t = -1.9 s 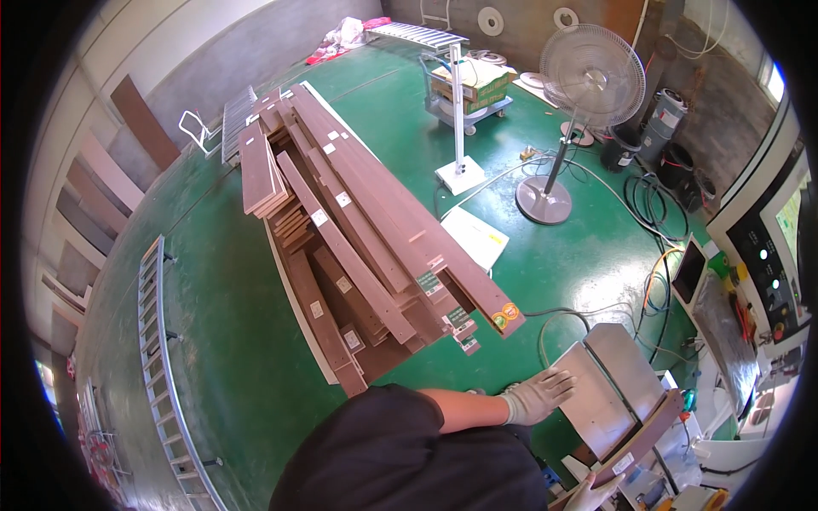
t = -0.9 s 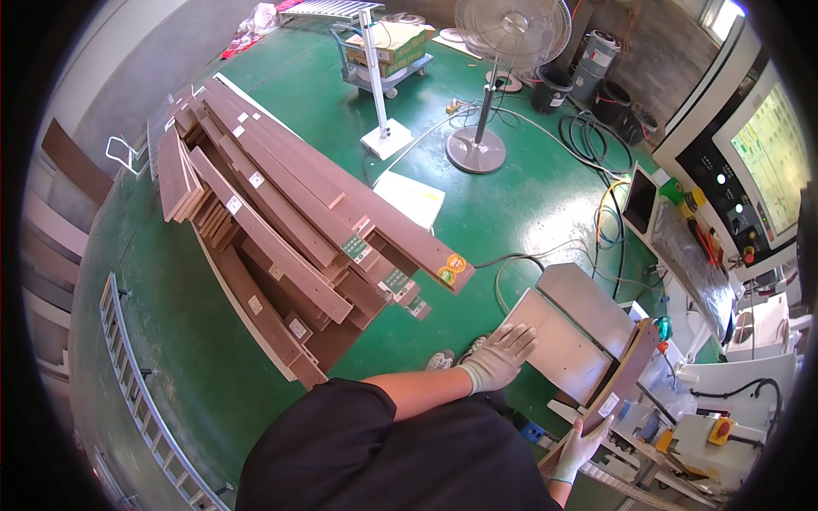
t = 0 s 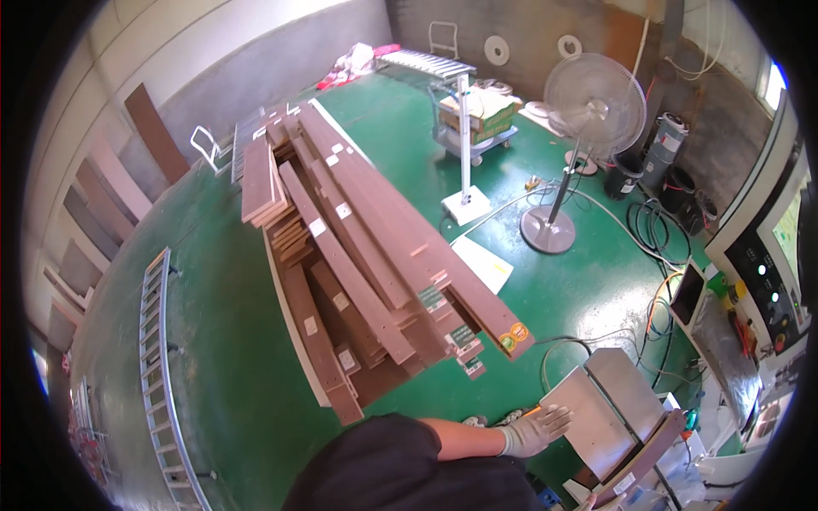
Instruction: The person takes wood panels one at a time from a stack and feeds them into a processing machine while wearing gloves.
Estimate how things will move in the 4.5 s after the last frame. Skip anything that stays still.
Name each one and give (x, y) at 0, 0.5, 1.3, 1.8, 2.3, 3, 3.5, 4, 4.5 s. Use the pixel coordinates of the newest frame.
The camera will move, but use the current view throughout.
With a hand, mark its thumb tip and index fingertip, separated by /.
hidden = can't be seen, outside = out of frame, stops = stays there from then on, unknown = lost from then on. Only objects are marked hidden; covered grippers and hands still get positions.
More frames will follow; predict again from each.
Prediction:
brown wood panel with white label: (631, 475) (631, 474) (635, 470) (645, 481) outside outside outside outside hidden
left hand: (548, 443)/(566, 422) (544, 442)/(566, 425) (536, 444)/(557, 426) (554, 426)/(560, 420) (595, 509)/outside outside outside outside outside
right hand: (594, 490)/(624, 495) (591, 491)/(623, 495) (583, 496)/(618, 496) (560, 507)/(602, 506) outside outside outside outside outside

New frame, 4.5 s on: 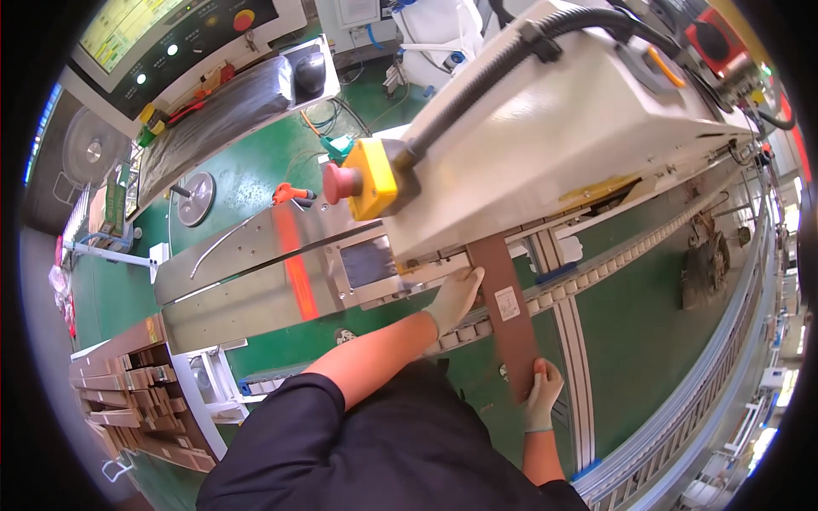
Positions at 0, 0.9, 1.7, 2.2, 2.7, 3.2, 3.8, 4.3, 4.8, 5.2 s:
brown wood panel with white label: (505, 300) (598, 295) hidden hidden hidden hidden hidden hidden hidden hidden
brown wood panel with white label: (167, 452) (167, 452) (169, 456) (175, 462) (177, 476) (182, 463) (267, 411) (319, 355) (408, 320) (486, 311)
left hand: (481, 270)/(486, 280) (330, 370)/(316, 355) (193, 455)/(194, 464) (206, 459)/(211, 464) (206, 464)/(207, 457) (238, 450)/(250, 434) (253, 346)/(270, 333) (341, 305)/(358, 321) (399, 294)/(409, 309) (454, 266)/(459, 289)
right hand: (539, 362)/(537, 361) (367, 360)/(366, 342) (283, 343)/(298, 339) (246, 350)/(265, 345) (213, 377)/(223, 368) (254, 444)/(252, 429) (426, 433)/(419, 422) (418, 424)/(410, 415) (478, 402)/(471, 400) (527, 378)/(518, 372)

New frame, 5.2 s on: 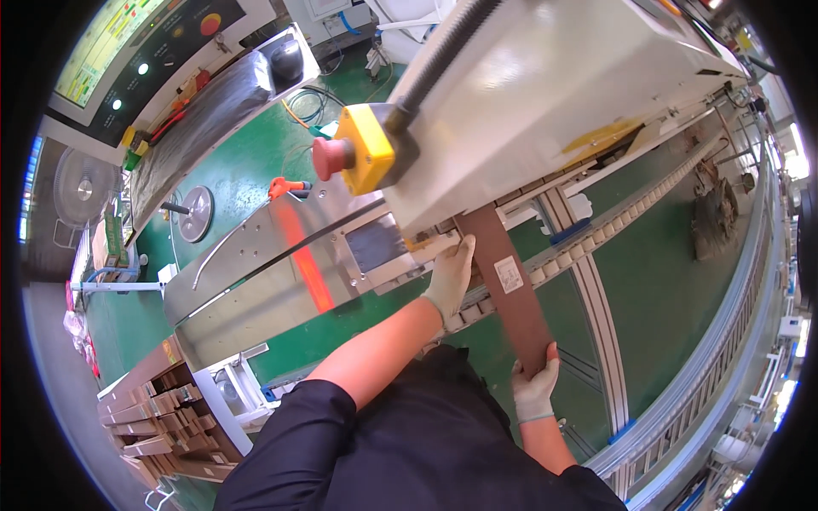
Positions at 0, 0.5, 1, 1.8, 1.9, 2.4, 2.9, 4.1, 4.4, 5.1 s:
brown wood panel with white label: (507, 277) (605, 277) (605, 277) hidden hidden hidden hidden hidden hidden hidden
brown wood panel with white label: (204, 471) (204, 471) (204, 471) (211, 472) (215, 476) (237, 478) (261, 455) (381, 346) (411, 322) (522, 293)
left hand: (467, 236)/(475, 260) (483, 319)/(478, 287) (346, 383)/(319, 359) (257, 469)/(259, 465) (262, 470)/(263, 465) (272, 455)/(279, 442) (237, 437)/(240, 420) (367, 298)/(380, 304) (392, 289)/(402, 296) (477, 241)/(486, 245)
right hand: (555, 344)/(546, 339) (591, 314)/(575, 307) (378, 363)/(372, 347) (350, 350)/(348, 331) (318, 386)/(308, 374) (298, 444)/(304, 438) (418, 422)/(413, 413) (472, 425)/(478, 432) (491, 415)/(499, 427) (560, 377)/(559, 377)

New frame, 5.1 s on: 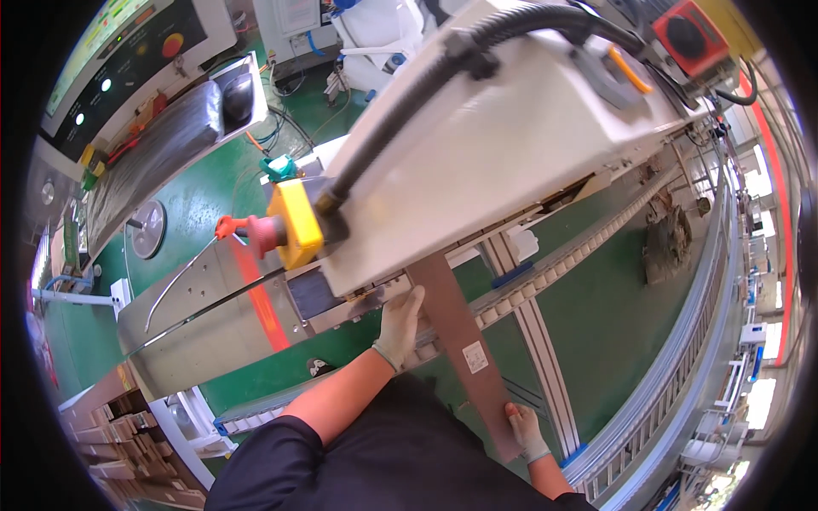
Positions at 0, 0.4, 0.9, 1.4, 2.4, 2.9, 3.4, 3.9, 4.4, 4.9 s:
brown wood panel with white label: (463, 339) (531, 312) (578, 291) (578, 291) (578, 291) (578, 291) (578, 291) (578, 291) hidden hidden
brown wood panel with white label: (170, 498) (170, 498) (170, 498) (170, 498) outside outside (223, 488) (340, 435) (339, 396) (366, 362)
left hand: (418, 288)/(428, 290) (447, 303)/(445, 300) (258, 387)/(258, 392) (244, 451)/(257, 450) (248, 493)/(257, 489) (226, 493)/(225, 480) (182, 452)/(187, 431) (305, 355)/(315, 347) (320, 338)/(332, 343) (353, 329)/(360, 342)
right hand: (505, 410)/(506, 409) (544, 350)/(559, 341) (337, 392)/(345, 382) (328, 370)/(335, 355) (239, 422)/(224, 410) (260, 481)/(262, 470) (368, 466)/(367, 458) (427, 466)/(440, 463) (426, 460)/(440, 464) (457, 449)/(468, 456)

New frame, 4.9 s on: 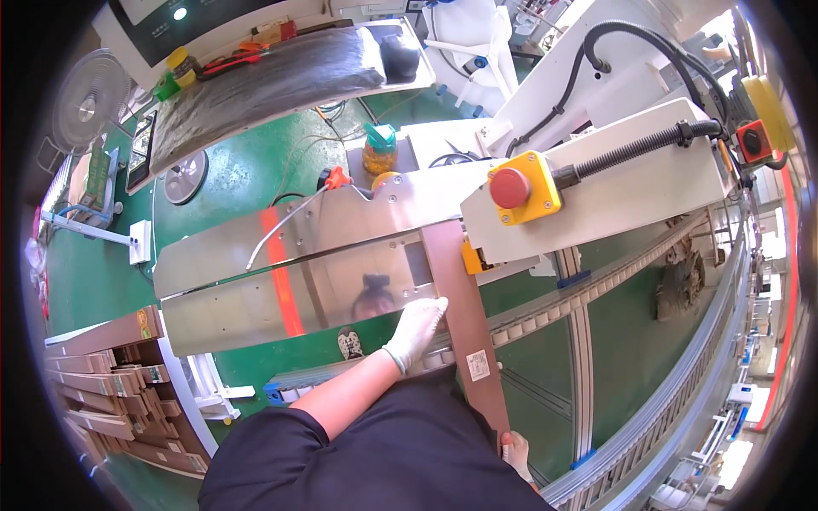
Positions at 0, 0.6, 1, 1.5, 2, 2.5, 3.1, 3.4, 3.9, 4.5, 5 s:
brown wood panel with white label: (469, 335) (571, 321) (608, 317) (644, 289) hidden hidden hidden hidden hidden hidden hidden
brown wood panel with green sticker: (160, 466) (160, 466) (160, 466) (160, 466) (160, 466) (160, 466) (166, 456) (165, 464) (169, 467) (203, 481) (213, 504)
left hand: (443, 304)/(442, 318) (513, 269)/(514, 275) (538, 281)/(531, 284) (470, 341)/(450, 330) (401, 363)/(388, 343) (208, 457)/(207, 460) (223, 462)/(222, 461) (227, 471)/(228, 466) (223, 463)/(227, 461) (235, 456)/(237, 448) (283, 468)/(277, 446)
right hand: (502, 434)/(507, 443) (555, 399)/(552, 406) (590, 367)/(588, 369) (629, 325)/(633, 317) (420, 341)/(420, 331) (400, 321)/(412, 311) (326, 347)/(336, 338) (322, 347)/(333, 334) (325, 347)/(333, 334) (321, 348)/(329, 337) (273, 445)/(269, 428)

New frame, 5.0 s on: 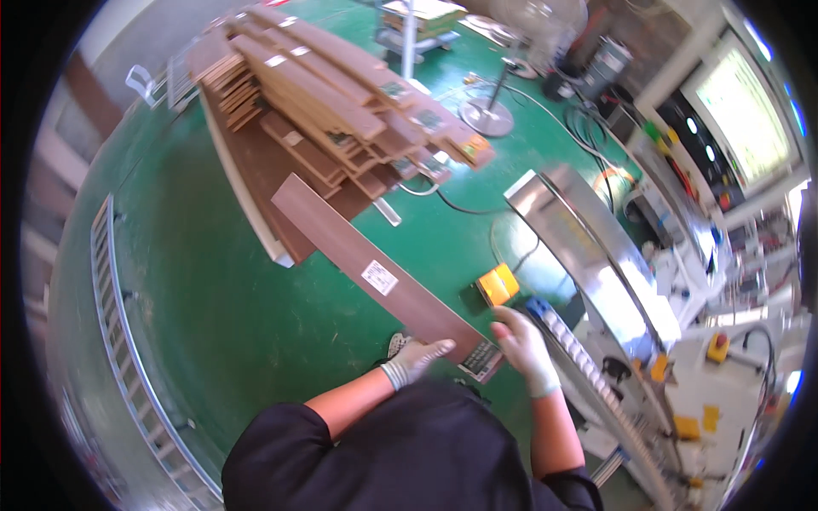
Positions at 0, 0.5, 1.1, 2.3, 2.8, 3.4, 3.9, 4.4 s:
brown wood panel with green sticker: (380, 277) (570, 354) (616, 394) (632, 417) (639, 446) (660, 468) hidden hidden
left hand: (451, 343)/(452, 325) (525, 293)/(529, 291) (602, 352)/(595, 359) (627, 388)/(618, 395) (644, 410)/(635, 415) (589, 382)/(583, 370) (521, 325)/(528, 300) (319, 215)/(304, 206)
right hand: (496, 324)/(498, 313) (553, 415)/(553, 421) (537, 454)/(523, 463) (572, 473)/(556, 480) (595, 486)/(583, 490) (605, 398)/(610, 393) (606, 382)/(603, 383) (574, 336)/(572, 342)

